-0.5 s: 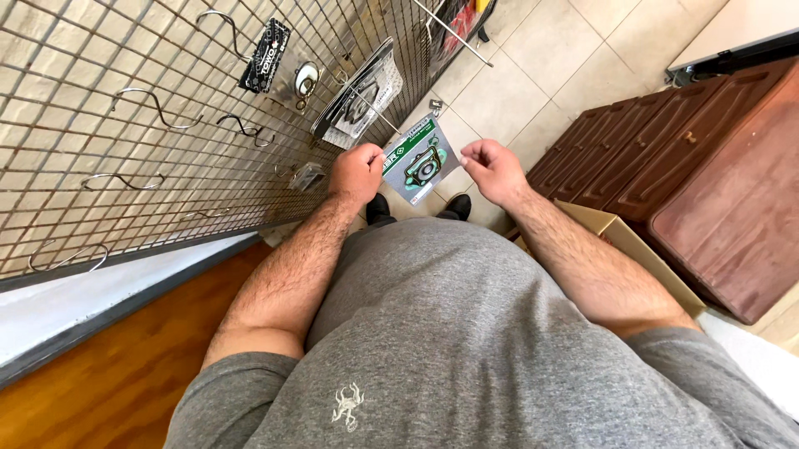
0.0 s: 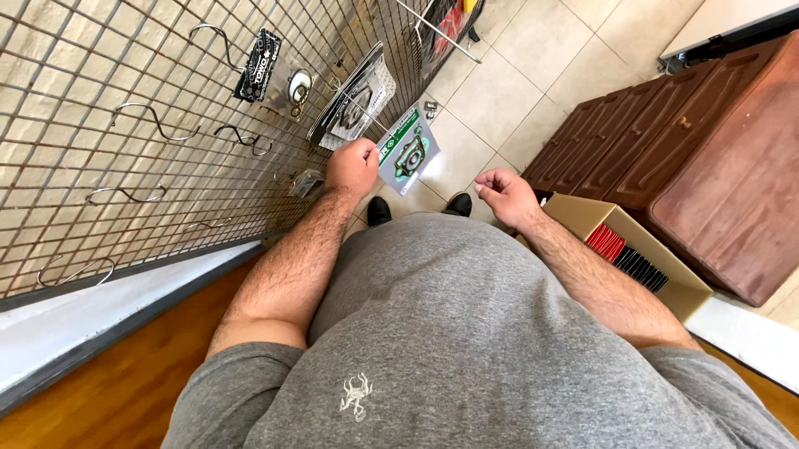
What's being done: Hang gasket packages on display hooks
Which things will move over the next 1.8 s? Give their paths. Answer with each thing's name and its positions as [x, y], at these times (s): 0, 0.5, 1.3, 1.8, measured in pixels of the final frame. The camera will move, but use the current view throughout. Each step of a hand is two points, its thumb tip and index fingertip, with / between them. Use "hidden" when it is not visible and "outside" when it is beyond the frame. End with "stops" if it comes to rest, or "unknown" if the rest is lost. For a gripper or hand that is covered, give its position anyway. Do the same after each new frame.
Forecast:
green and gray gasket package: [407, 152] [357, 116] [389, 124] hidden
left hand: [378, 151]/[377, 150] [337, 124]/[336, 124] [410, 165]/[394, 162] [585, 221]/[588, 218]
right hand: [479, 190]/[478, 182] [484, 197]/[485, 189] [544, 283]/[549, 276] [558, 344]/[559, 341]

